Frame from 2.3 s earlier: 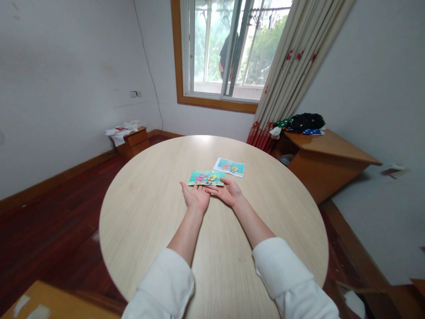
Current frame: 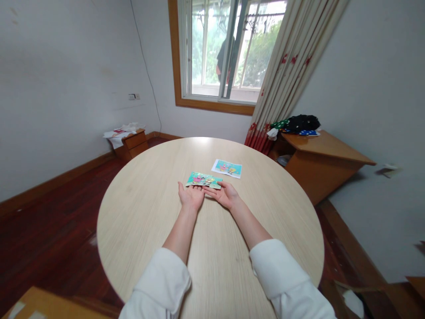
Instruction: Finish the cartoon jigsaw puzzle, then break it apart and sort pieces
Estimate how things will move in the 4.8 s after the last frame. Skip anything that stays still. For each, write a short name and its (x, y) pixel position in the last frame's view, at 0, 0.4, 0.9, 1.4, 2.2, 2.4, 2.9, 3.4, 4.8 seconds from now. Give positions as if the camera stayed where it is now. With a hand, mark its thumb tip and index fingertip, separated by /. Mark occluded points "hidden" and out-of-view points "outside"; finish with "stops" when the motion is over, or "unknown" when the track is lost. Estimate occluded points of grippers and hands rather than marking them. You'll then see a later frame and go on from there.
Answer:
right hand: (216, 184)/(210, 179) (215, 181)/(210, 179) (208, 185)/(209, 178) (203, 184)/(209, 181) (204, 187)/(209, 183) (204, 186)/(209, 183) (203, 188)/(209, 184) (205, 190)/(211, 186) (207, 193)/(209, 187)

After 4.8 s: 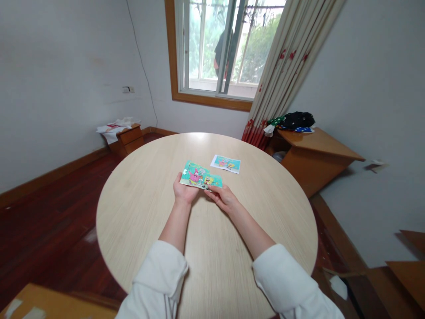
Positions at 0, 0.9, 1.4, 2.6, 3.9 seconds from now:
right hand: (207, 187)/(210, 181) (210, 188)/(211, 181) (211, 188)/(212, 182) (206, 188)/(208, 181) (215, 180)/(212, 175)

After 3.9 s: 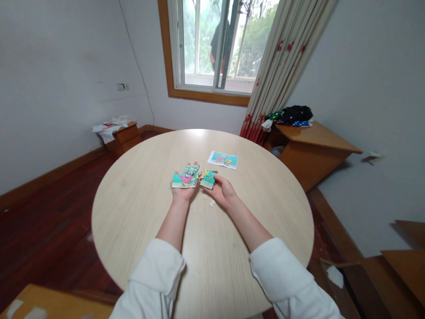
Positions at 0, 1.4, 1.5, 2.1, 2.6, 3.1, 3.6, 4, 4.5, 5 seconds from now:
cartoon jigsaw puzzle: (194, 178) (199, 181) (200, 180) (199, 182) (199, 183) (201, 186) stops
left hand: (177, 171)/(188, 162) (181, 171)/(190, 168) (176, 171)/(189, 168) (189, 174)/(191, 168) (189, 175)/(191, 167) (173, 169)/(186, 164) stops
right hand: (212, 176)/(209, 172) (219, 172)/(215, 170) (219, 171)/(216, 169) (211, 177)/(214, 166) (211, 176)/(216, 166) (213, 175)/(215, 166) (215, 172)/(213, 164) (217, 175)/(215, 170) (215, 171)/(217, 168) (217, 168)/(219, 171)

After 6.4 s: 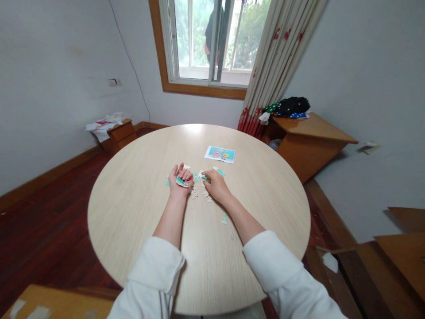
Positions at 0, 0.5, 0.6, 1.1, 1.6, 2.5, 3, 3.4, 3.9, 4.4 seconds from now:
right hand: (205, 182)/(199, 175) (208, 169)/(205, 167) (210, 168)/(207, 171) (201, 176)/(202, 165) (201, 178)/(198, 180) (207, 166)/(203, 167) (183, 185)/(182, 183) (204, 168)/(202, 172) (204, 167)/(204, 174) (199, 171)/(201, 169)

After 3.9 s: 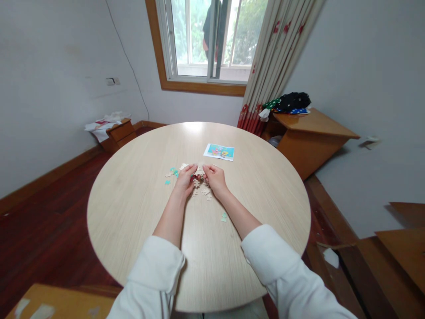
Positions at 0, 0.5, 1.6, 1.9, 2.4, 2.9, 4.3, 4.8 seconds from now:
left hand: (201, 164)/(196, 168) (201, 165)/(197, 165) (189, 170)/(190, 164) (183, 179)/(182, 167) (187, 176)/(193, 173) (185, 172)/(189, 168) (189, 173)/(191, 168) (197, 174)/(198, 174)
right hand: (202, 164)/(203, 172) (198, 169)/(200, 167) (202, 180)/(210, 162) (200, 188)/(200, 173) (206, 177)/(199, 173) (213, 173)/(203, 166) (209, 171)/(207, 169) (207, 171)/(205, 165)

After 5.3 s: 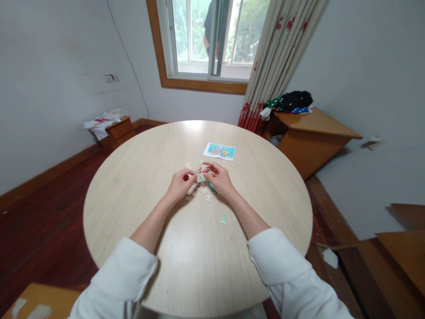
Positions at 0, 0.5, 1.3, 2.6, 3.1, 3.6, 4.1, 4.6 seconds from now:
right hand: (203, 174)/(201, 164) (200, 176)/(201, 177) (201, 174)/(199, 175) (208, 191)/(208, 179) (211, 190)/(207, 182) (211, 185)/(202, 181) (216, 174)/(210, 172) (212, 185)/(211, 183)

